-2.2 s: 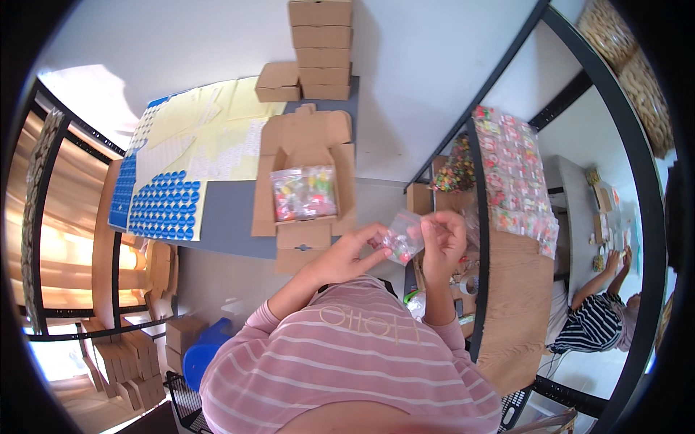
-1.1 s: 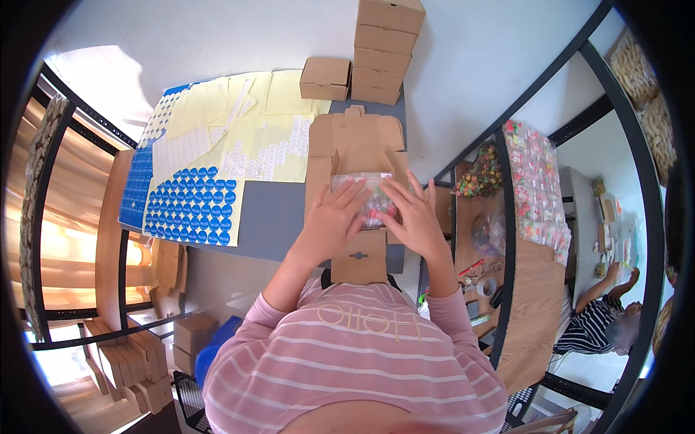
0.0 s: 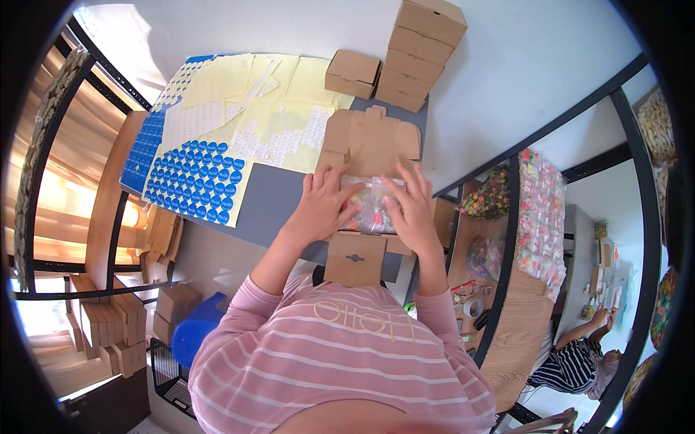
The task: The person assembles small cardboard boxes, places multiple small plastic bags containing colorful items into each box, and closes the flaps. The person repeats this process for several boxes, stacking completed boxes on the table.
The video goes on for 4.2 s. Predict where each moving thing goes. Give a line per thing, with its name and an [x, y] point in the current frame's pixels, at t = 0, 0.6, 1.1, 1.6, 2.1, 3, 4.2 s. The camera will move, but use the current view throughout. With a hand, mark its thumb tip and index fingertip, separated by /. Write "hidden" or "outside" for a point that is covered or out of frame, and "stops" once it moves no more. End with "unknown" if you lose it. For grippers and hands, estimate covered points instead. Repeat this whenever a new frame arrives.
left hand: [357, 208]/[362, 185] [344, 179]/[338, 159] [343, 168]/[351, 169] [341, 171]/[337, 159] [345, 198]/[344, 169] [357, 214]/[351, 172] [363, 240]/[350, 191]
right hand: [383, 201]/[382, 182] [411, 180]/[404, 171] [403, 176]/[399, 178] [421, 173]/[425, 167] [408, 204]/[418, 172] [414, 204]/[414, 182] [377, 238]/[391, 215]

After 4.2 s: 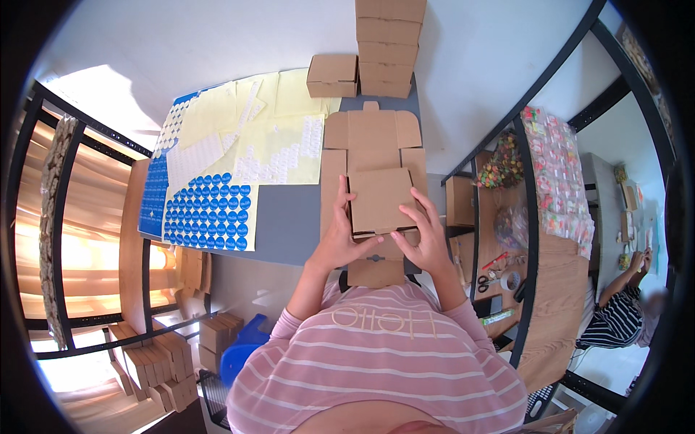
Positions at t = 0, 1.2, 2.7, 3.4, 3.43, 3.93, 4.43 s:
brown cardboard mailer box: [381, 202] [383, 202] [325, 62] [332, 59] stops
left hand: [381, 237]/[356, 192] [374, 224]/[357, 191] [317, 54]/[314, 56] [318, 58]/[321, 60] stops
right hand: [394, 232]/[402, 206] [396, 223]/[415, 194] [383, 230]/[400, 198] [359, 123]/[369, 107] [356, 116]/[366, 101] [346, 110]/[364, 91] [341, 109]/[365, 92]

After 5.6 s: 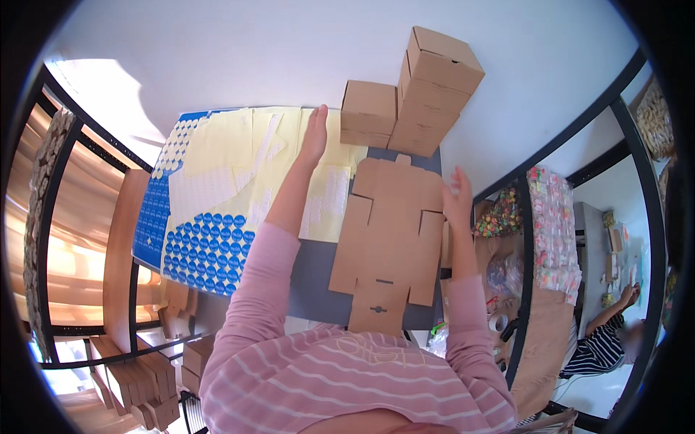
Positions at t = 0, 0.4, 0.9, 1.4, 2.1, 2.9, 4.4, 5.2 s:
brown cardboard mailer box: [391, 239] [392, 239] [408, 243] [414, 243] [439, 240] [452, 251] [377, 248] [377, 248]
clear bag of colorful items: hidden hidden hidden hidden hidden hidden [565, 292] [502, 295]
left hand: [332, 114]/[328, 115] [353, 248]/[339, 226] [367, 266]/[364, 232] [363, 256]/[378, 243] [401, 274]/[395, 240] [424, 306]/[397, 261] [358, 284]/[320, 276] [465, 304]/[469, 276]
right hand: [441, 183]/[453, 163] [428, 259]/[441, 239] [448, 259]/[439, 247] [458, 263]/[438, 253] [466, 271]/[451, 250] [458, 312]/[471, 264] [561, 295]/[560, 298] [495, 302]/[518, 281]

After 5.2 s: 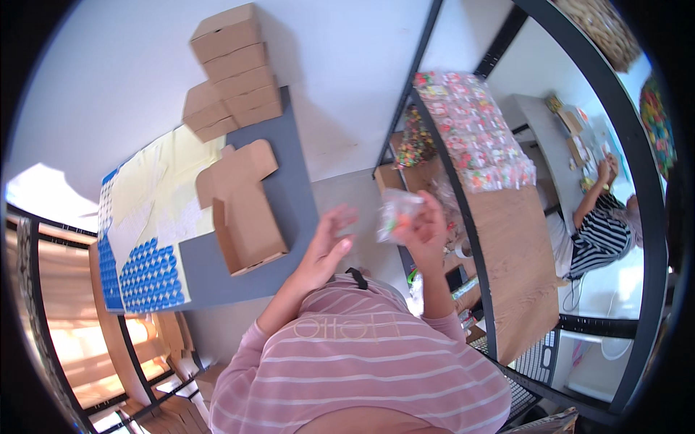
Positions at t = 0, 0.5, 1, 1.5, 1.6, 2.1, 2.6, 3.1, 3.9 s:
clear bag of colorful items: [399, 216] [281, 232] [264, 232] [245, 222] [242, 227] [245, 241] [251, 245] [252, 245] [258, 249]
left hand: [348, 241]/[345, 210] [289, 241]/[294, 221] [278, 239]/[284, 220] [244, 246]/[236, 222] [224, 248]/[210, 228] [247, 249]/[229, 230] [251, 247]/[222, 213] [250, 244]/[216, 215] [337, 238]/[329, 209]
right hand: [402, 227]/[426, 194] [298, 230]/[294, 207] [279, 210]/[277, 209] [258, 199]/[257, 193] [252, 203]/[252, 198] [257, 227]/[252, 214] [269, 235]/[253, 206] [275, 226]/[259, 209] [474, 205]/[490, 197]

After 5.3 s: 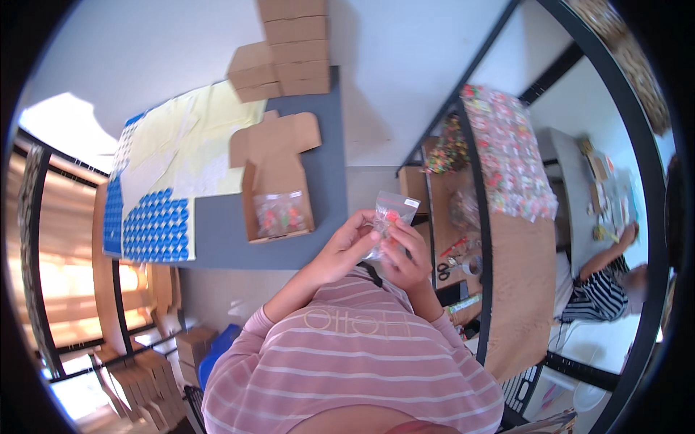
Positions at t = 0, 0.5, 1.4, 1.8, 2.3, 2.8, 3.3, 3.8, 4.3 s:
clear bag of colorful items: [392, 220] [290, 197] [295, 204] [265, 174] [293, 183] [307, 201] [302, 202] [289, 197] [289, 197]
left hand: [373, 233]/[380, 214] [285, 206]/[271, 179] [296, 217]/[279, 179] [273, 187]/[249, 159] [309, 245]/[296, 218] [293, 251]/[287, 229] [306, 248]/[303, 221] [309, 238]/[297, 203] [332, 232]/[326, 201]
right hand: [386, 249]/[391, 235] [323, 219]/[324, 196] [316, 224]/[315, 200] [304, 191]/[310, 161] [292, 165]/[281, 160] [305, 190]/[299, 183] [299, 196]/[294, 183] [424, 172]/[431, 162] [484, 204]/[502, 196]

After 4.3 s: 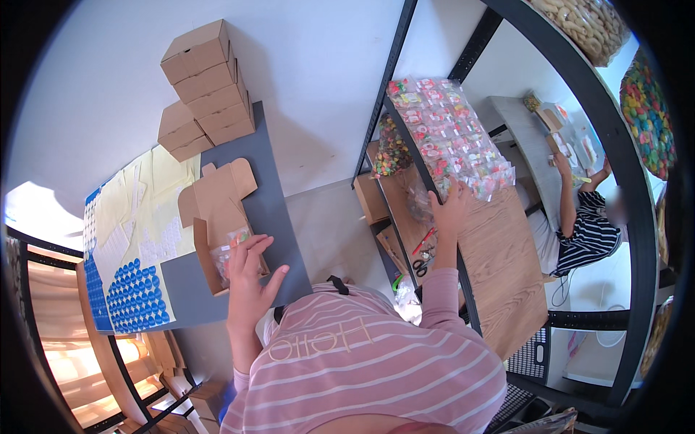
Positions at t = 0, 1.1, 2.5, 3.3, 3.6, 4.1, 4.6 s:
clear bag of colorful items: [451, 186] [252, 252] [175, 279] [215, 268] [214, 270] [220, 260] [220, 260]
left hand: [284, 268]/[270, 241] [273, 257]/[268, 234] [188, 274]/[182, 254] [221, 272]/[201, 253] [233, 269]/[195, 244] [220, 263]/[185, 243] [223, 256]/[185, 243]
right hand: [437, 194]/[452, 181] [286, 269]/[291, 241] [207, 253]/[204, 238] [232, 268]/[221, 247] [233, 258]/[220, 240] [428, 194]/[439, 186] [462, 190]/[475, 186]

